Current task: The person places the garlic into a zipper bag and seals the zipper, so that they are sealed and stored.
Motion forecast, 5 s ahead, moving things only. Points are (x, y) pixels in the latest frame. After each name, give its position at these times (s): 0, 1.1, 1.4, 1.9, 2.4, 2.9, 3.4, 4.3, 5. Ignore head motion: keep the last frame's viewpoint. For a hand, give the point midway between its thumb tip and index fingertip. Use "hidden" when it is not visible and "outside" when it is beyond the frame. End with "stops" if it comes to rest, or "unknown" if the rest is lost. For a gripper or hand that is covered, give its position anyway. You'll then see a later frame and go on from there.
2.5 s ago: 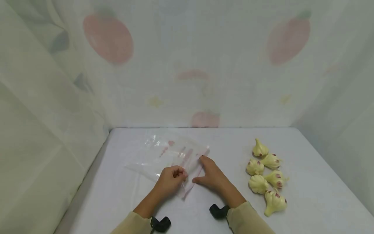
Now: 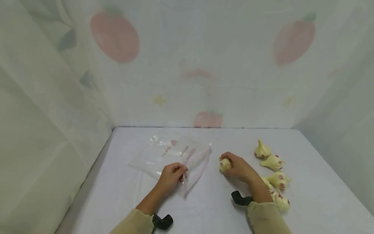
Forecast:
garlic bulb: (226, 166) (224, 162) (224, 162) (224, 162) (226, 162) (224, 163) (224, 162) (210, 165) (202, 164)
right hand: (219, 167) (218, 162) (218, 162) (218, 162) (220, 162) (215, 167) (217, 163) (206, 166) (202, 166)

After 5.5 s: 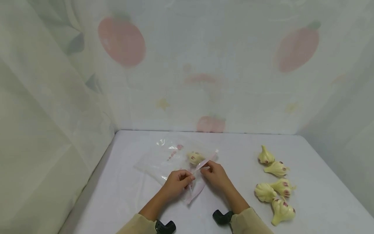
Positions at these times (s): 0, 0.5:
right hand: (197, 169) (210, 166)

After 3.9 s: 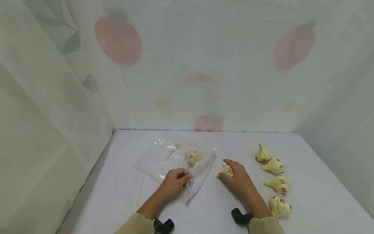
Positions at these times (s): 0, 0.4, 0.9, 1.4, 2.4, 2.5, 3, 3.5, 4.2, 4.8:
garlic bulb: (228, 171) (227, 171) (226, 171) (226, 168) (224, 169) (224, 169) (223, 169) (219, 168) (205, 170) (197, 158)
right hand: (217, 167) (222, 164) (222, 164) (220, 166) (218, 168) (218, 167) (217, 168) (214, 169) (206, 172) (198, 169)

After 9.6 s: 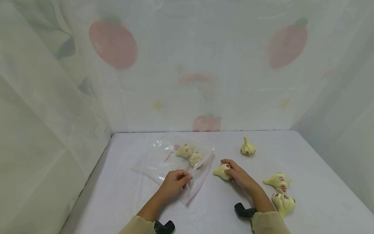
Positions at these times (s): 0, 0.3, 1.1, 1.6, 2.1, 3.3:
garlic bulb: (224, 172) (223, 171) (224, 170) (211, 171) (207, 173) (196, 163)
right hand: (219, 167) (218, 169) (218, 171) (204, 171) (203, 174) (197, 168)

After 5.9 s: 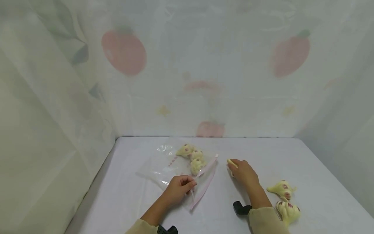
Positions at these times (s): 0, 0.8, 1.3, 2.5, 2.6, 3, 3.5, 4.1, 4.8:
right hand: (227, 164) (222, 172) (224, 167) (227, 167) (227, 167) (229, 167) (225, 166) (229, 164) (229, 164)

